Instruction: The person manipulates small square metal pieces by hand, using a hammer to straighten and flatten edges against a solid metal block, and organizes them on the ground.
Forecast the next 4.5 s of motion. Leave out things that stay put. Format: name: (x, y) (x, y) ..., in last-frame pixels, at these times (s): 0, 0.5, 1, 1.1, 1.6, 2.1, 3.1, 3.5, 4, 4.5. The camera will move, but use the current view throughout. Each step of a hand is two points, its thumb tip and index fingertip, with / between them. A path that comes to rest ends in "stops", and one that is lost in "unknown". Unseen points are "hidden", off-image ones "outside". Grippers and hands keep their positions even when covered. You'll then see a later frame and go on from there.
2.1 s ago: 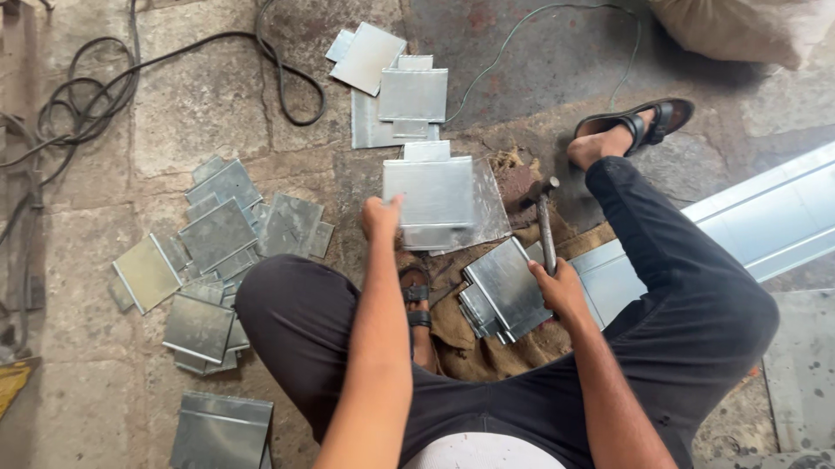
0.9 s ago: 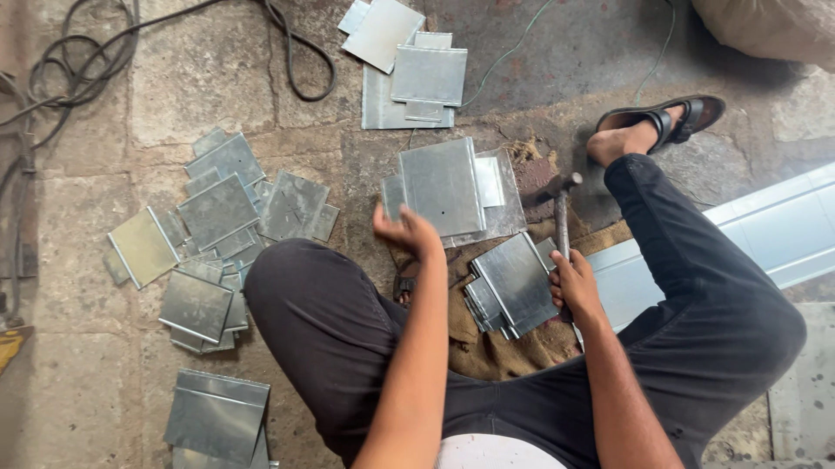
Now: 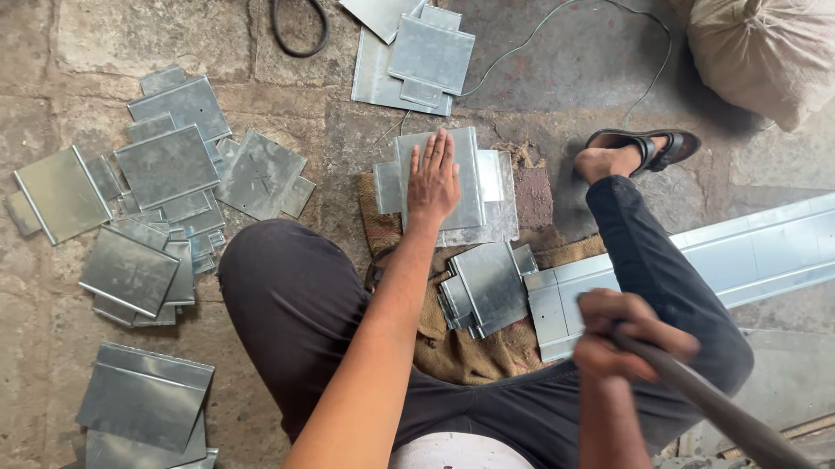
ball-peen hammer: (718, 406) (668, 249) (522, 210) (577, 203) (506, 227) (713, 345) (603, 181) (561, 217) (667, 221) (534, 197)
square tabbed metal plate: (438, 180) (439, 178) (440, 175) (439, 176) (444, 189) (445, 197) stops
left hand: (455, 164)/(447, 133) (455, 164)/(455, 134) (451, 164)/(457, 139) (453, 167)/(458, 142) (450, 180)/(457, 142) (455, 188)/(461, 151) (461, 197)/(463, 166) (459, 199)/(463, 170) (461, 198)/(463, 173) (461, 192)/(462, 162)
right hand: (628, 364)/(624, 320) (618, 307)/(592, 302) (529, 264)/(525, 281) (574, 265)/(562, 282) (522, 262)/(519, 280) (617, 305)/(607, 275) (596, 248)/(573, 261) (540, 252)/(534, 260) (583, 246)/(557, 241) (525, 226)/(521, 236)

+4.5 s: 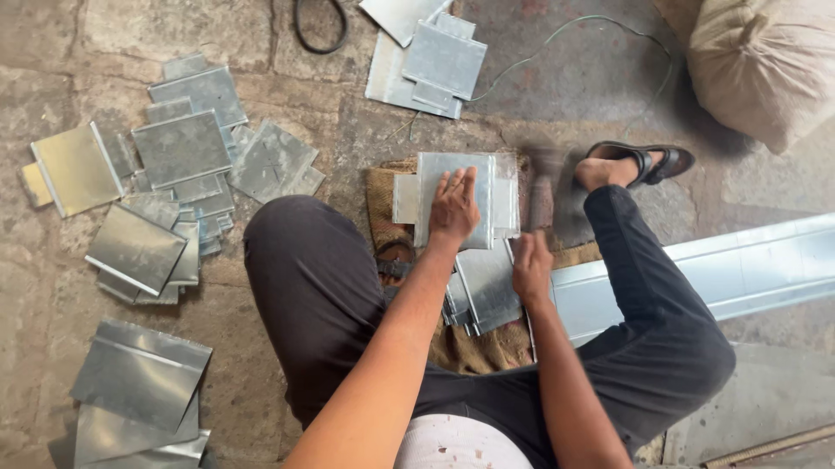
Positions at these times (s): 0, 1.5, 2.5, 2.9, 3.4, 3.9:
ball-peen hammer: (539, 202) (527, 237) (517, 236) (508, 222) (504, 228) (504, 228)
square tabbed metal plate: (454, 201) (453, 170) (401, 65) (390, 48) stops
left hand: (468, 193)/(471, 165) (470, 161)/(473, 126) (409, 123)/(372, 114) (685, 422)/(709, 401) outside outside
right hand: (529, 229)/(523, 239) (527, 279)/(519, 298) (499, 266)/(505, 268) (497, 244)/(496, 241) (509, 239)/(500, 239) (533, 232)/(512, 242)

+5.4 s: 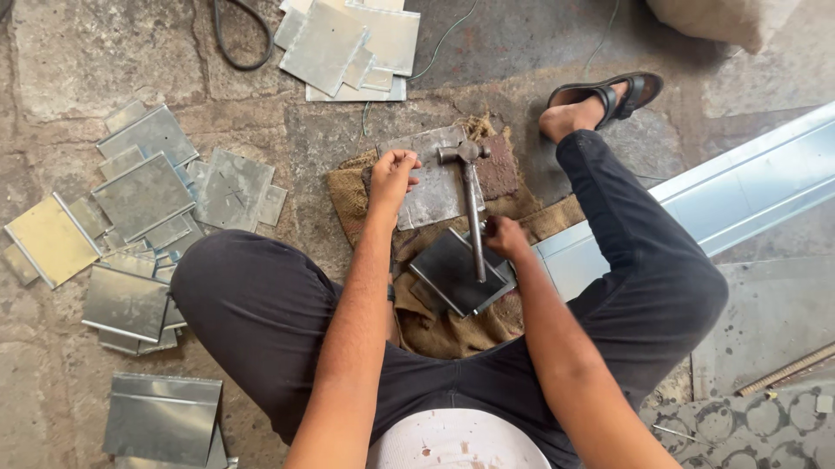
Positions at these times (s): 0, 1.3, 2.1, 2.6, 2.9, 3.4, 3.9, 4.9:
square tabbed metal plate: (458, 271) (567, 211) (394, 140) (393, 134) (403, 137) (398, 154) (374, 158) (381, 146)
long galvanized metal strip: (711, 202) (711, 202) (711, 202) (711, 202) (711, 202) (828, 210) (779, 221) (816, 249)
left hand: (411, 155)/(415, 159) (470, 164)/(471, 162) (325, 131)/(325, 130) (332, 124)/(323, 125) (345, 129)/(336, 132) (347, 150)/(343, 154) (327, 158)/(314, 163) (334, 148)/(325, 149)
right hand: (474, 234)/(482, 223) (650, 191)/(653, 185) (776, 417)/(747, 390) outside outside (545, 226)/(547, 215) (578, 299)/(584, 312) (616, 328)/(600, 328)

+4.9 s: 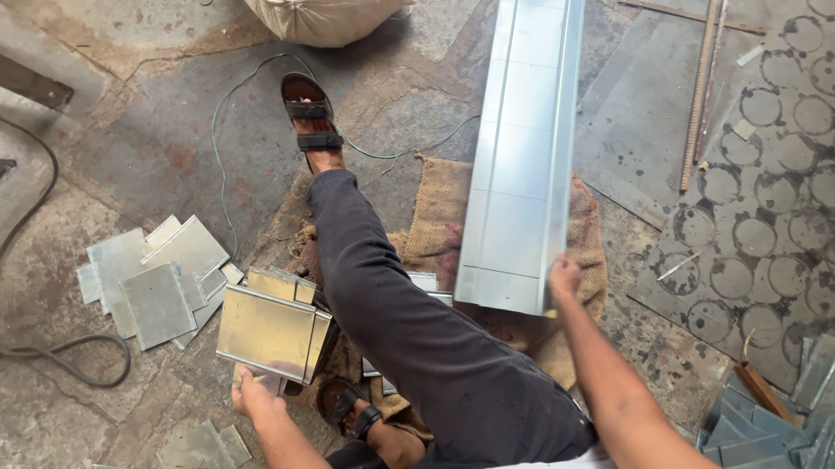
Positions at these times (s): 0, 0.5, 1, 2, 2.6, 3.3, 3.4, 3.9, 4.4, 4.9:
ball-peen hammer: (347, 320) (347, 320) (347, 320) (347, 320) (319, 241) (353, 209) (350, 207) (329, 274) (342, 317) (302, 296)
square tabbed metal plate: (266, 332) (260, 330) (256, 320) (279, 319) (292, 323) (364, 318) (343, 316) (271, 336) (279, 332) (283, 330)
long galvanized metal strip: (524, 143) (311, 460) stops
left hand: (242, 366)/(241, 370) (231, 356)/(224, 367) (228, 353)/(219, 358) (228, 371)/(232, 373) (238, 371)/(239, 371) (328, 324)/(323, 309) (291, 337)/(286, 323) (243, 361)/(211, 361) (296, 304)/(273, 294) (298, 303)/(267, 288)
right hand: (562, 249)/(555, 258) outside outside (341, 313)/(359, 291) (361, 259)/(371, 265) (382, 228)/(390, 238) (379, 231)/(390, 239) (360, 287)/(365, 284) (364, 309)/(375, 315) (346, 300)/(354, 305)

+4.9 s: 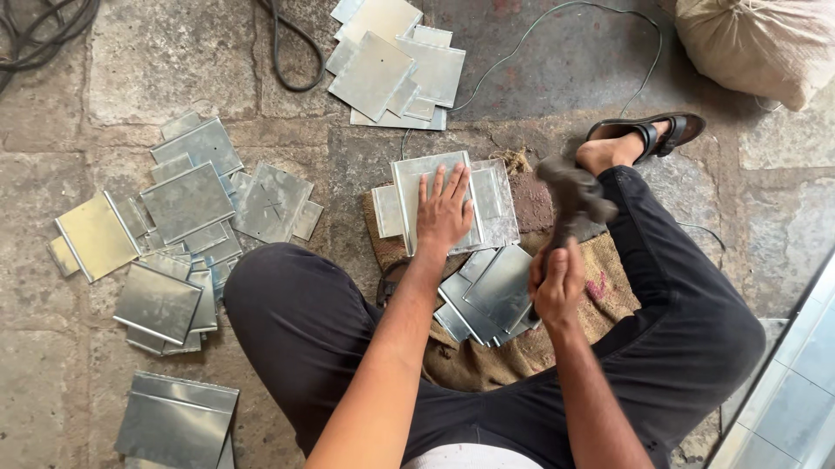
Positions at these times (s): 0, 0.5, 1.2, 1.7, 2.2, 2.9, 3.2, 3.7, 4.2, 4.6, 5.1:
ball-peen hammer: (568, 221) (542, 183) (533, 202) (515, 229) (526, 234) (526, 237) (505, 246) (730, 399) (692, 240) (504, 250) (769, 390)
left hand: (469, 200)/(466, 165) (469, 203)/(465, 170) (473, 200)/(465, 167) (473, 197)/(463, 164) (463, 200)/(461, 174) (461, 195)/(462, 168) (460, 190)/(448, 158) (458, 189)/(450, 159) (453, 189)/(451, 156) (443, 184)/(452, 156) (448, 186)/(441, 155)
right hand: (554, 253)/(539, 258) (537, 205)/(528, 222) (535, 223)/(527, 238) (525, 243)/(525, 260) (529, 252)/(523, 269) (526, 267)/(513, 275) (514, 282)/(511, 305) (639, 341)/(602, 311) (655, 306)/(621, 293) (521, 282)/(514, 290) (697, 371)/(655, 312)

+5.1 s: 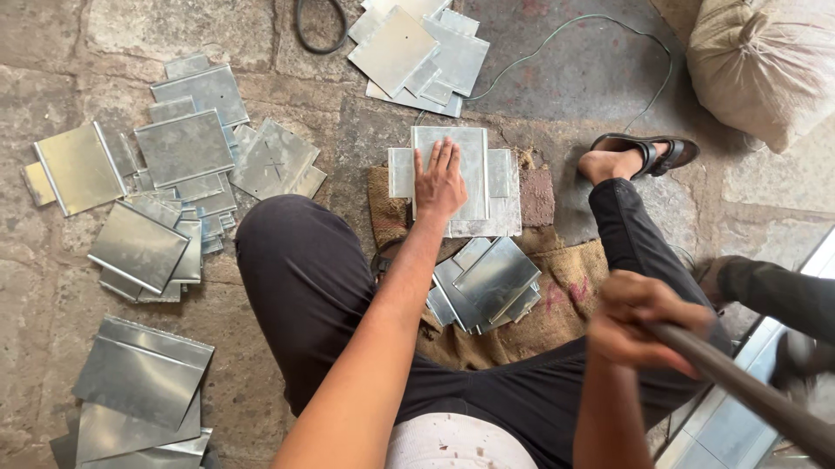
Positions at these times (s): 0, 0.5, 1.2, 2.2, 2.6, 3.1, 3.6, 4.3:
ball-peen hammer: (737, 384) (671, 238) (663, 204) (662, 297) (626, 191) (525, 197) (695, 283) (703, 320)
square tabbed metal plate: (450, 173) (451, 174) (452, 175) (457, 193) (456, 192) (456, 192) (456, 202) (456, 202)
left hand: (457, 173)/(455, 141) (459, 170)/(459, 142) (460, 174)/(460, 146) (465, 188)/(463, 156) (461, 184)/(462, 155) (463, 190)/(461, 159) (461, 199)/(462, 171) (460, 188)/(460, 154)
right hand: (677, 364)/(645, 310) (628, 287)/(594, 282) (625, 264)/(588, 269) (592, 282)/(577, 269) (604, 263)/(571, 273) (523, 238)/(517, 259) (609, 272)/(591, 259) (617, 285)/(601, 270)

